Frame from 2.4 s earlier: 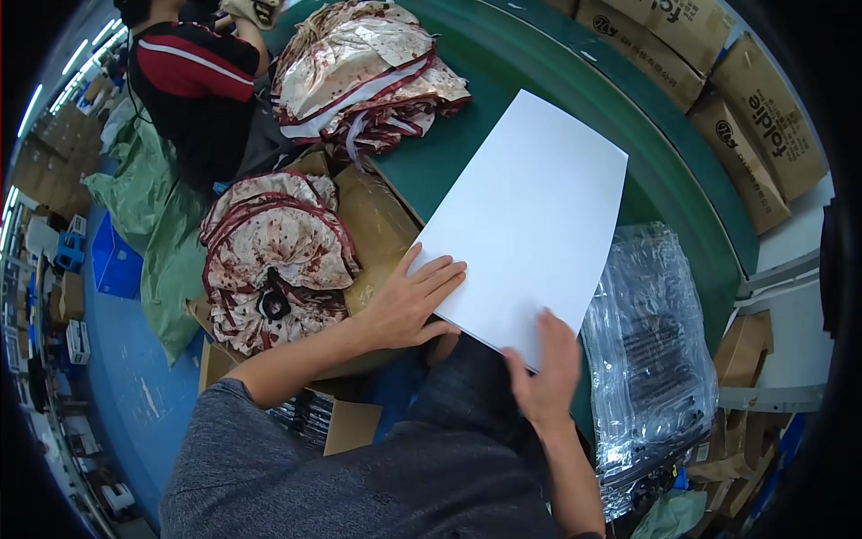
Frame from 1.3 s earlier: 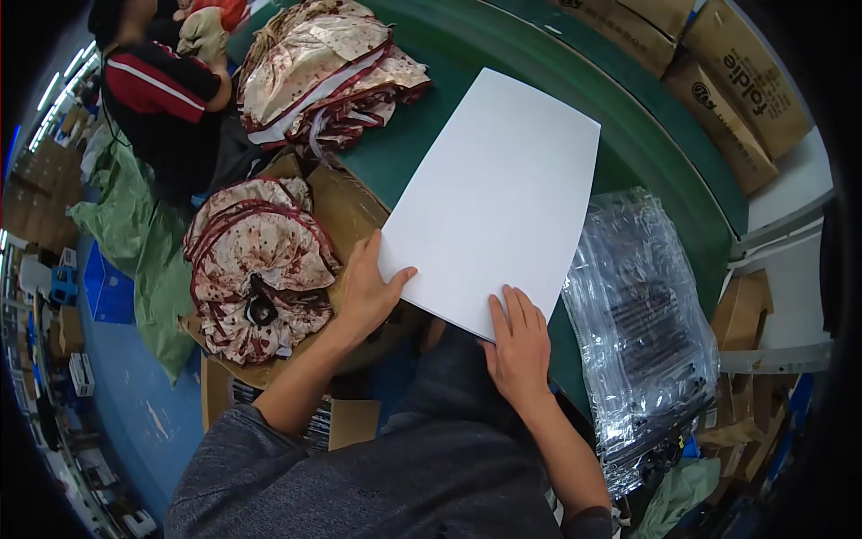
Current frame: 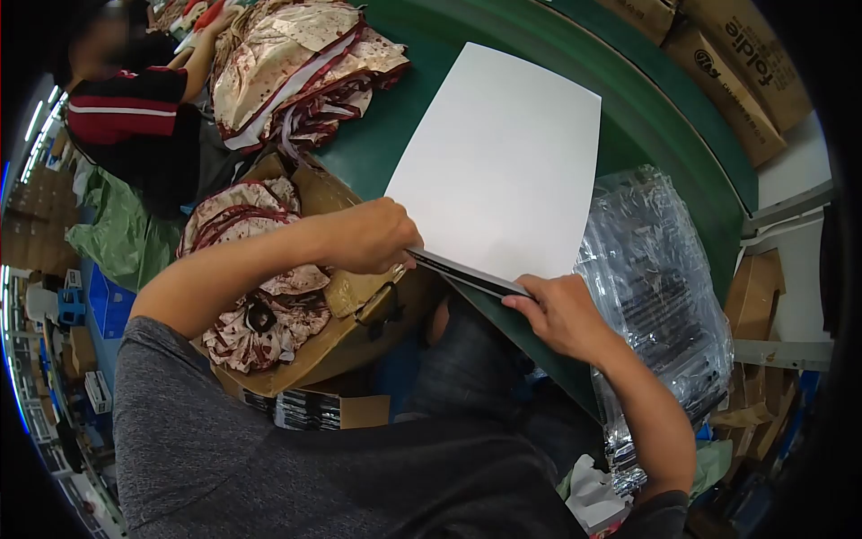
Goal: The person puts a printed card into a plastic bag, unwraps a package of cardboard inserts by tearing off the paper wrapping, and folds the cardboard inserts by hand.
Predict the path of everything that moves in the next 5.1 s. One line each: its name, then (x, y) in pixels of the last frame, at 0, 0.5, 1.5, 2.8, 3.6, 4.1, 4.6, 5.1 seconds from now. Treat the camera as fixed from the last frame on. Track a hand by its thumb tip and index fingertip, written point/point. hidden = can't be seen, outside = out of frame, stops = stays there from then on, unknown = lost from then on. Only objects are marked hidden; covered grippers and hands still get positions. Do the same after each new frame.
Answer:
stack of white-backed printed cardboard inserts: (501, 168) (504, 168) (507, 165) (499, 165) (453, 180) (456, 140) (464, 149) (485, 159)
left hand: (400, 259)/(402, 253) (415, 235)/(412, 229) (448, 226)/(459, 181) (398, 273)/(409, 251) (312, 252)/(329, 242) (301, 175)/(321, 168) (294, 186)/(297, 164) (562, 453)/(570, 457)
right hand: (515, 304)/(531, 301) (520, 269)/(531, 278) (482, 223)/(487, 199) (515, 333)/(514, 308) (476, 334)/(461, 311) (443, 277)/(438, 251) (493, 411)/(492, 396) outside

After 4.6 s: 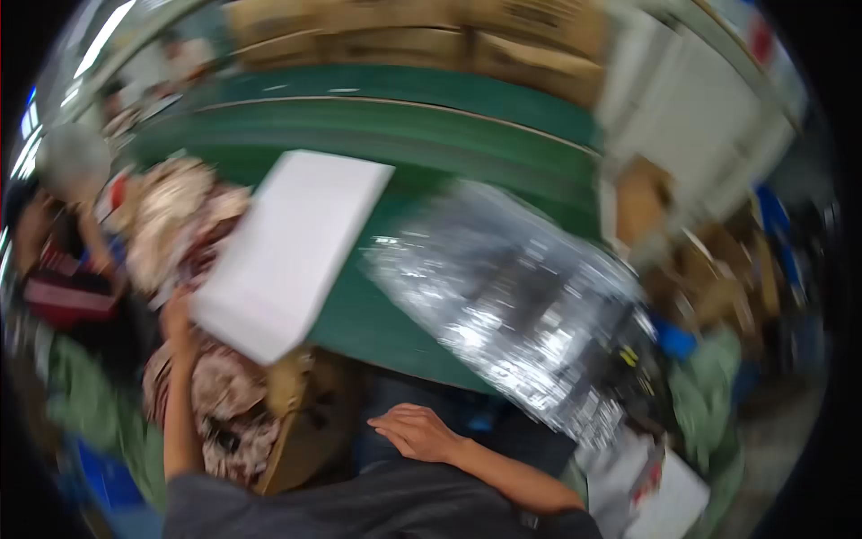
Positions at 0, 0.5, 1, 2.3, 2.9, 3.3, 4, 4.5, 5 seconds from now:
stack of white-backed printed cardboard inserts: (296, 249) (328, 255) stops
left hand: (201, 314)/(198, 298) (510, 442)/(521, 441) (638, 500)/(638, 499) (619, 496)/(617, 498) (634, 495)/(637, 498) stops
right hand: (390, 423)/(380, 410) (647, 493)/(650, 488) (630, 505)/(641, 503) (633, 501)/(639, 497) stops

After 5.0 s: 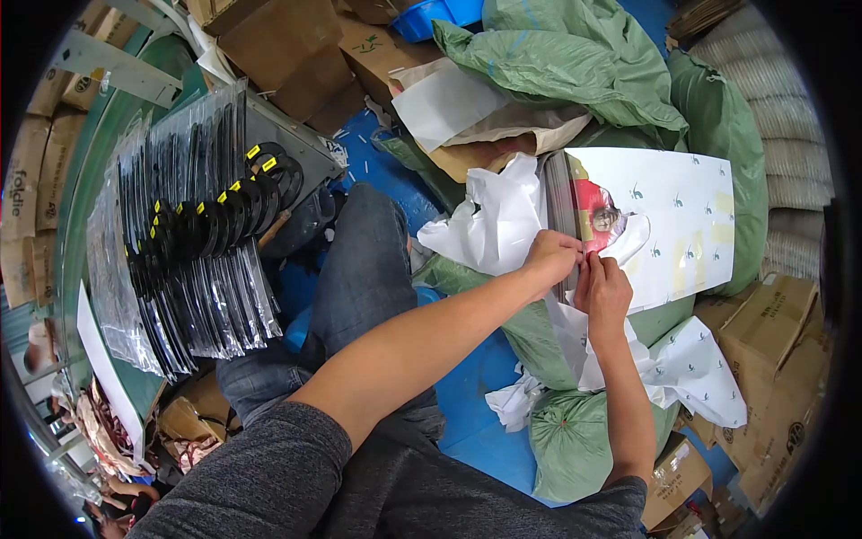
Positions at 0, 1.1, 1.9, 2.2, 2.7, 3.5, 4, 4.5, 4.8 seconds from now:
stack of white-backed printed cardboard inserts: (622, 225) (632, 224) (632, 227) (629, 221) (629, 224) (602, 234) (611, 225) (564, 246) (491, 306)
left hand: (576, 257)/(583, 255) (574, 241)/(569, 246) (574, 253)/(568, 261) (585, 251)/(578, 255) (595, 236)/(585, 257) (554, 226)/(560, 225) (561, 228)/(560, 225) (499, 278)/(498, 264) (408, 441)/(422, 396)
right hand: (590, 265)/(592, 252) (589, 318)/(614, 285) (573, 270)/(591, 245) (583, 260)/(596, 241) (587, 256)/(598, 238) (571, 350)/(566, 343) (647, 329)/(618, 288) (649, 334)/(624, 290) (639, 317)/(624, 289)

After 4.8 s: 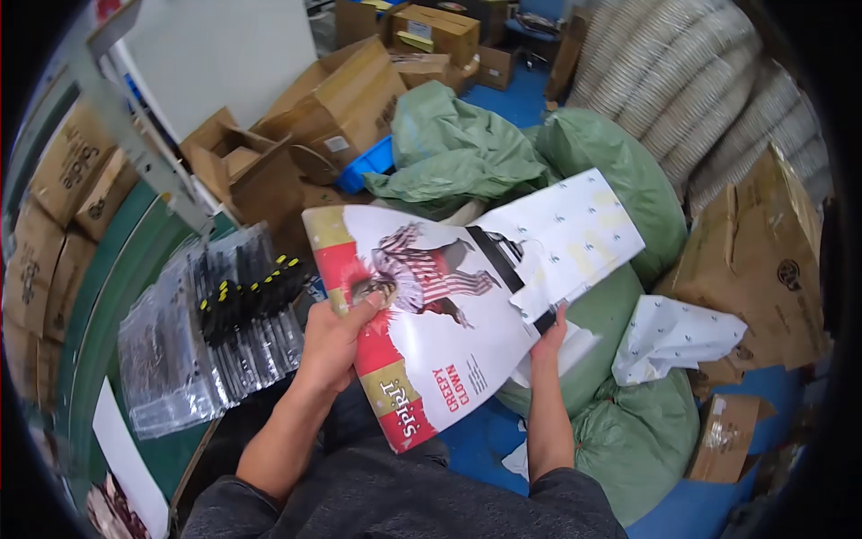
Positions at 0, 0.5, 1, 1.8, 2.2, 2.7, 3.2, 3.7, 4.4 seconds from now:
stack of white-backed printed cardboard inserts: (424, 303) (292, 317) (229, 399) (48, 351) (123, 452) (152, 459) (155, 459) (162, 454) (162, 455)
left hand: (376, 298)/(381, 295) (149, 383)/(163, 368) (132, 470)/(141, 469) (56, 409)/(55, 399) (118, 456)/(114, 438) (183, 512)/(191, 503) (192, 514)/(195, 505) (192, 514)/(188, 503) (198, 517)/(187, 503)
right hand: (560, 303)/(541, 293) (527, 353)/(518, 337) (407, 295)/(402, 268) (58, 333)/(57, 314) (140, 459)/(121, 456) (196, 482)/(179, 480) (208, 494)/(191, 489) (212, 451)/(217, 444) (205, 461)/(217, 452)

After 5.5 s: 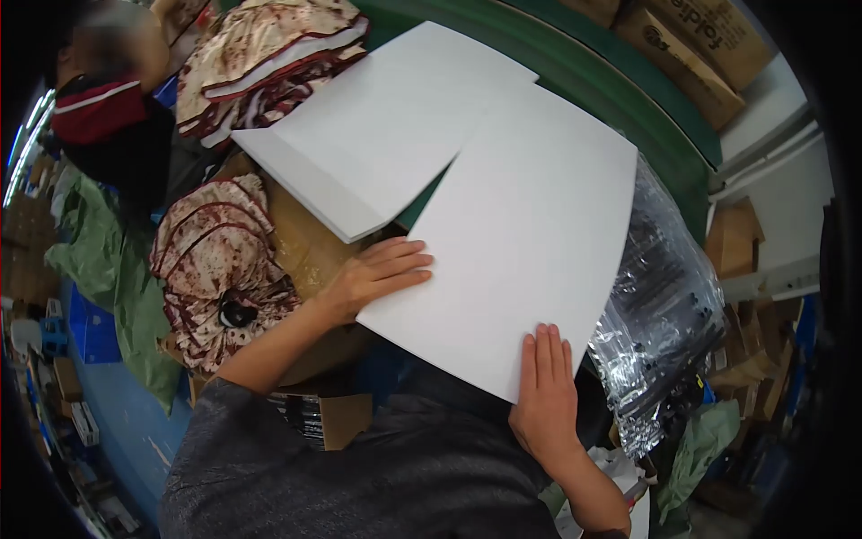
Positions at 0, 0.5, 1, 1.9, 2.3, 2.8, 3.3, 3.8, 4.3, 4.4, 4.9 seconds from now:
stack of white-backed printed cardboard inserts: (512, 243) (527, 250) (529, 248) (536, 212) (549, 190) (552, 193) (559, 196) (552, 195) (551, 180) (550, 177) (562, 185)
left hand: (406, 291)/(425, 269) (413, 296)/(430, 277) (412, 291)/(429, 273) (425, 260)/(419, 246) (442, 231)/(430, 217) (461, 212)/(442, 190) (469, 222)/(462, 182) unknown
right hand: (530, 389)/(532, 339) (566, 392)/(566, 355) (568, 372)/(572, 344) (598, 356)/(591, 332) (600, 312)/(598, 305) (598, 294)/(599, 297) (589, 295)/(594, 300) (601, 296)/(602, 300) (564, 244)/(570, 208) (565, 244)/(571, 209) (564, 239)/(569, 215)

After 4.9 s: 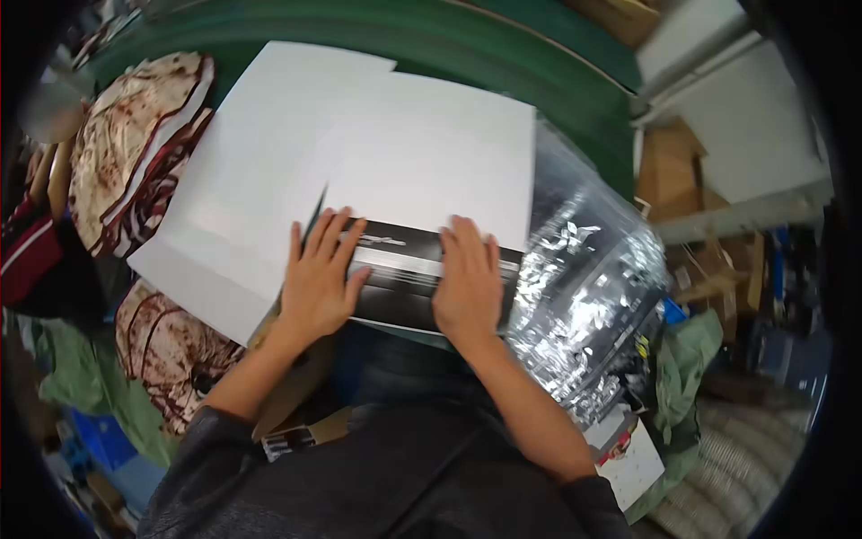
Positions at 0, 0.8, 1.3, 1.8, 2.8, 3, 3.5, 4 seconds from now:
stack of white-backed printed cardboard inserts: (431, 205) (440, 212) (428, 220) (429, 225) (406, 282) (407, 282) (428, 232) (422, 230)
left hand: (365, 267)/(361, 221) (364, 270)/(356, 226) (362, 274)/(343, 228) (368, 271)/(353, 219) (331, 371)/(339, 355) (334, 367)/(343, 351) (360, 309)/(367, 293) (364, 325)/(369, 305)
right hand: (447, 262)/(446, 234) (511, 257)/(528, 232) (510, 258)/(518, 242) (462, 271)/(475, 247) (452, 401)/(445, 390) (462, 398)/(453, 382) (467, 340)/(462, 319) (459, 342)/(455, 322)

